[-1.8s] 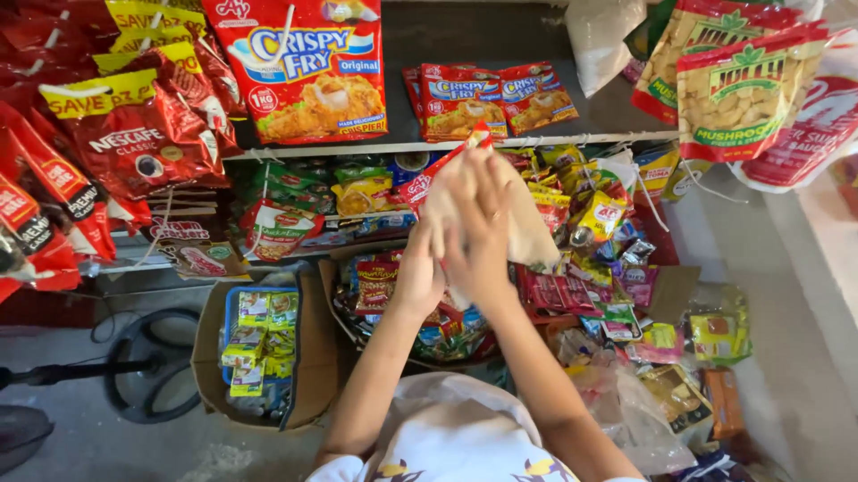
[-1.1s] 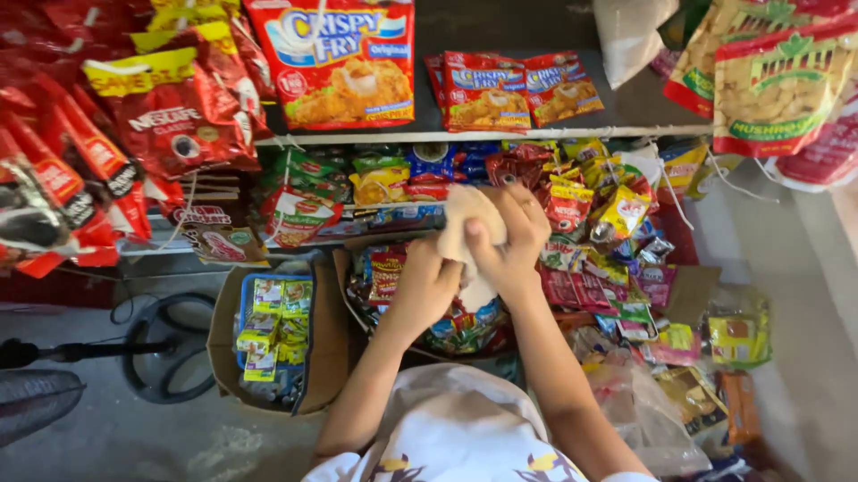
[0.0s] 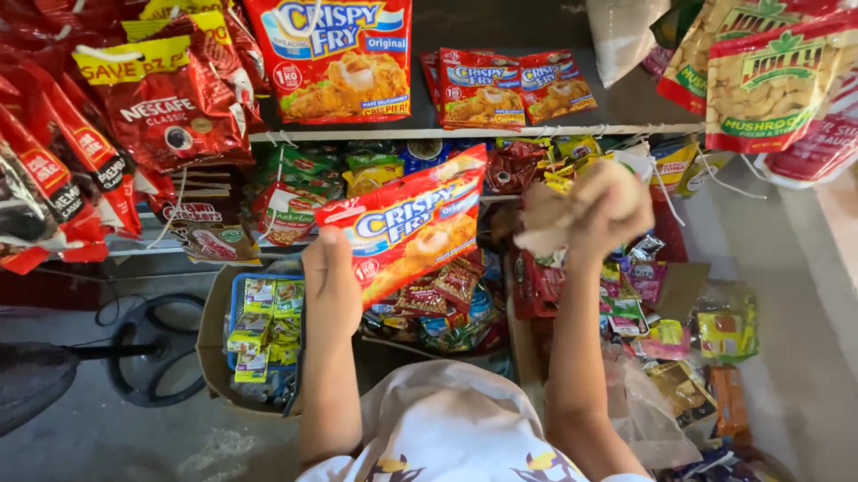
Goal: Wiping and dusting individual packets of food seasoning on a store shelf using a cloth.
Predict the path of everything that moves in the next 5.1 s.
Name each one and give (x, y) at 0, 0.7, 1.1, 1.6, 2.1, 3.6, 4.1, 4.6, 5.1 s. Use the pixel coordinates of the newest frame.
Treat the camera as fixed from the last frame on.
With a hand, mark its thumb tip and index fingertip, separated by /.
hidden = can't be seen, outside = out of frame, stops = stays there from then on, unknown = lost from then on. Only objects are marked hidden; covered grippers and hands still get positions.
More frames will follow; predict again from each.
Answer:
red Crispy Fry packet: (405, 225) (441, 207) (479, 176) (454, 202) (475, 176) (436, 211) (447, 238) (416, 184) (411, 185)
beige cloth: (576, 208) (529, 191) (489, 233) (551, 179) (525, 202) (470, 185) (483, 177) (468, 210) (460, 204)
left hand: (330, 226)/(381, 218) (371, 201)/(420, 183) (414, 212)/(449, 195) (397, 203)/(448, 179) (494, 238)/(474, 181) (466, 244)/(449, 205) (456, 268)/(451, 229) (393, 211)/(433, 196) (404, 215)/(435, 194)
right hand: (600, 193)/(624, 181) (523, 194)/(537, 161) (427, 263)/(434, 220) (558, 176)/(587, 146) (494, 191)/(508, 161) (452, 224)/(467, 163) (486, 190)/(492, 143) (459, 228)/(474, 180) (440, 221)/(439, 169)

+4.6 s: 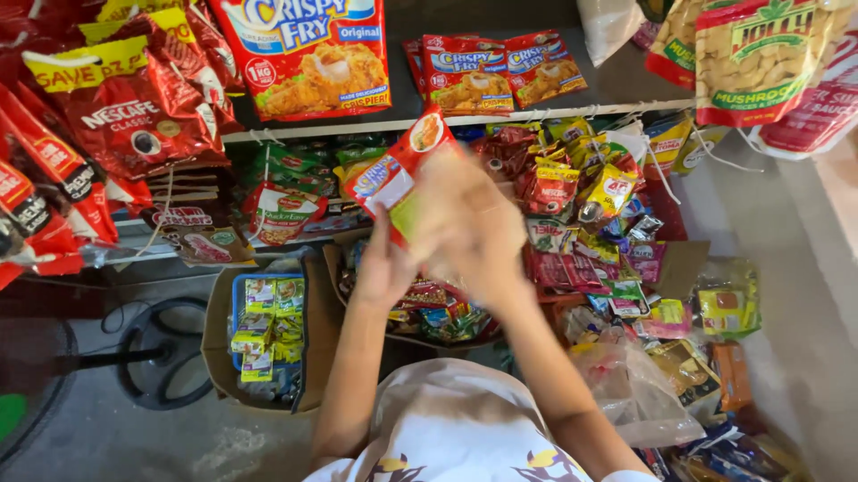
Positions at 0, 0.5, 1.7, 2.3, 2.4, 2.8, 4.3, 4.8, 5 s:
red Crispy Fry packet: (402, 181) (397, 182) (430, 199) (440, 176) (447, 181) (453, 212) (450, 193) (500, 176) (492, 173)
beige cloth: (453, 208) (446, 202) (500, 212) (452, 230) (411, 236) (511, 215) (499, 175) (573, 156) (574, 157)
left hand: (380, 209)/(421, 193) (391, 214)/(422, 190) (380, 204)/(425, 184) (438, 223)/(449, 179) (480, 240)/(473, 186) (426, 211)/(396, 182) (419, 199)/(454, 189) (458, 172)/(482, 167) (448, 172)/(469, 167)
right hand: (445, 227)/(458, 176) (426, 219)/(420, 166) (501, 214)/(506, 185) (450, 221)/(472, 172) (474, 198)/(473, 185) (503, 190)/(497, 188) (509, 190)/(500, 159) (568, 153)/(571, 163) (587, 142)/(579, 140)

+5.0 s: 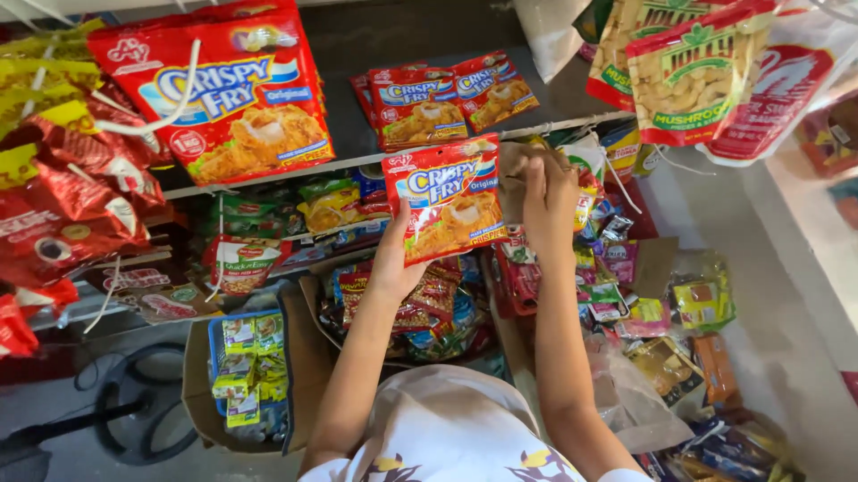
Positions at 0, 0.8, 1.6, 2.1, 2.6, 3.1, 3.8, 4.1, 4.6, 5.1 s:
red Crispy Fry packet: (446, 198) (213, 200) (268, 167) (244, 135) (246, 121) (235, 110) stops
red Crispy Fry packet: (417, 107) (417, 107) (417, 107) (417, 107) (417, 107) (417, 107) (435, 127) (442, 180) (416, 203) (417, 255)
beige cloth: (526, 171) (527, 198) (527, 198) (527, 198) (527, 198) (527, 198) (527, 198) (517, 174) (508, 182) (452, 201)
left hand: (399, 205)/(422, 195) (152, 288)/(102, 265) (261, 282)/(217, 233) (278, 161)/(214, 115) (282, 163)/(240, 119) (326, 169)/(305, 137) (422, 153)/(397, 133) (410, 171)/(418, 174) (389, 200)/(422, 184) (384, 251)/(419, 226)
right hand: (530, 164)/(524, 161) (308, 179)/(307, 157) (326, 155)/(338, 151) (289, 160)/(270, 128) (320, 156)/(301, 127) (355, 159)/(356, 113) (470, 132)/(479, 123) (510, 168)/(513, 163) (543, 199)/(550, 201) (445, 197)/(436, 161)

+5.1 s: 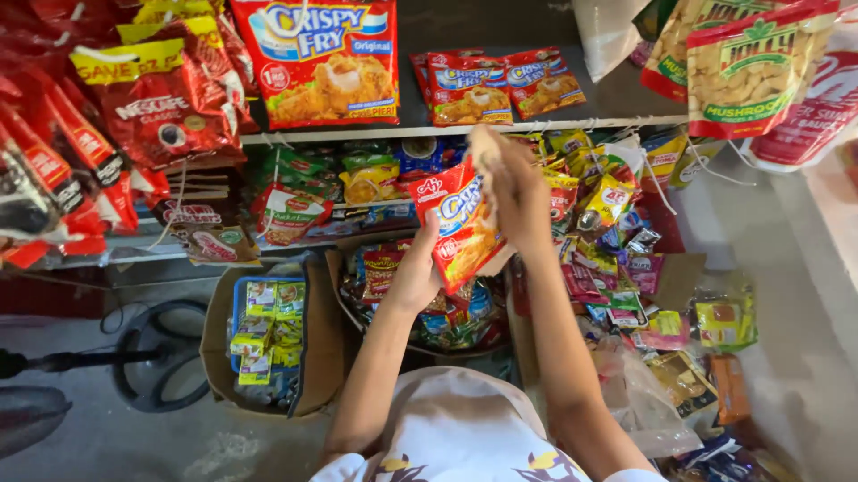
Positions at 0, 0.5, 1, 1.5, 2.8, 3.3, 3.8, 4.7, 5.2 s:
red Crispy Fry packet: (460, 222) (479, 162) (454, 175) (441, 197) (439, 197) (436, 178) (470, 205) (459, 161) (428, 186)
beige cloth: (493, 181) (452, 211) (457, 212) (540, 169) (504, 154) (463, 156) (520, 152) (450, 199) (470, 180)
left hand: (428, 214)/(462, 198) (418, 230)/(438, 208) (402, 213)/(436, 194) (383, 197)/(435, 174) (381, 194)/(429, 175) (478, 230)/(452, 166) (422, 201)/(436, 203) (428, 203)/(441, 182) (401, 199)/(428, 177)
right hand: (493, 170)/(488, 134) (431, 223)/(432, 189) (430, 220)/(424, 200) (546, 173)/(551, 145) (495, 159)/(496, 138) (457, 190)/(464, 158) (504, 176)/(518, 162) (441, 222)/(433, 189) (478, 202)/(478, 170)

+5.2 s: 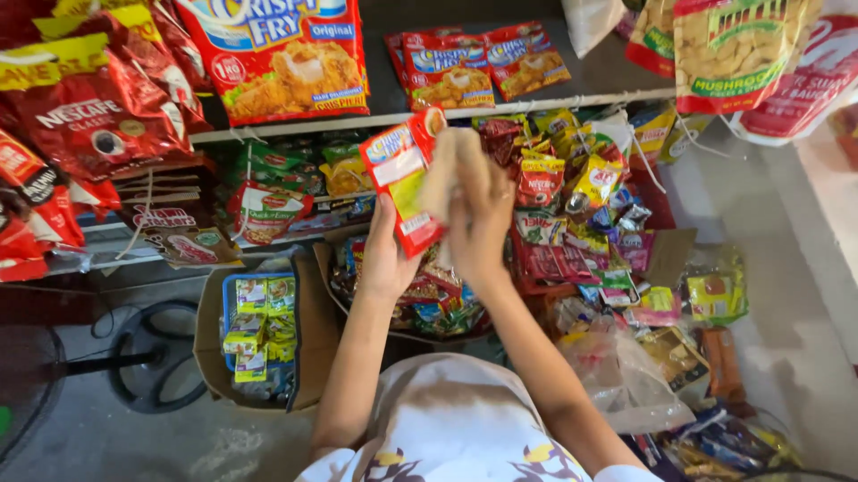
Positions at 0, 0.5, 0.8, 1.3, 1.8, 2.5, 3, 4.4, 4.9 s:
red Crispy Fry packet: (408, 181) (410, 207) (398, 184) (416, 196) (423, 192) (433, 150) (451, 166) (425, 148) (425, 151)
beige cloth: (453, 171) (434, 154) (437, 158) (457, 163) (462, 177) (444, 208) (434, 195) (422, 210) (451, 173)
left hand: (380, 196)/(408, 171) (396, 207)/(421, 181) (370, 206)/(395, 175) (405, 215)/(426, 187) (392, 205)/(415, 179) (400, 194)/(426, 180) (415, 207)/(434, 188) (383, 191)/(405, 190) (421, 192)/(443, 157)
right hand: (459, 196)/(458, 162) (431, 176)/(430, 135) (439, 187)/(436, 146) (440, 179)/(460, 145) (448, 195)/(463, 157) (454, 231)/(446, 192) (439, 214)/(425, 172) (410, 228)/(397, 195) (425, 217)/(444, 159)

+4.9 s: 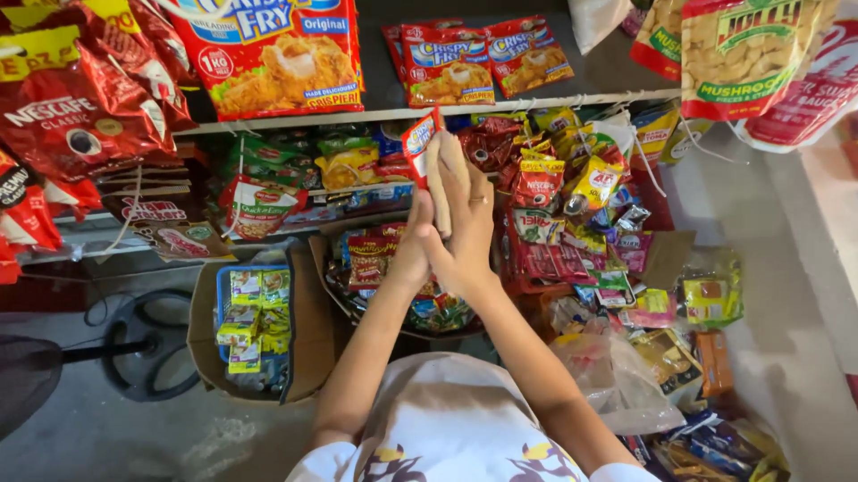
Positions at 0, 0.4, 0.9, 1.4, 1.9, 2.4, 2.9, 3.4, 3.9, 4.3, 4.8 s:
red Crispy Fry packet: (421, 150) (458, 169) (425, 185) (397, 189) (428, 184) (470, 178) (459, 177) (276, 132) (249, 117) (270, 116) (260, 82)
beige cloth: (446, 174) (468, 255) (533, 198) (442, 176) (435, 188) (600, 124) (547, 160) (502, 221) stops
left hand: (416, 192)/(440, 156) (436, 223)/(445, 179) (369, 186)/(390, 177) (371, 196)/(390, 169) (393, 198)/(418, 177) (412, 178)/(450, 167) (393, 178)/(430, 163) (228, 223)/(143, 183) (197, 200)/(121, 155) (223, 210)/(142, 152) (288, 135)/(231, 63)
right hand: (419, 219)/(439, 159) (490, 170)/(482, 165) (609, 169)/(555, 131) (442, 179)/(439, 156) (431, 199)/(418, 167) (598, 127)/(604, 108) (549, 153)/(532, 164) (371, 124)/(368, 100) (340, 108)/(335, 97) (359, 105)/(358, 106) (350, 120)/(344, 102)

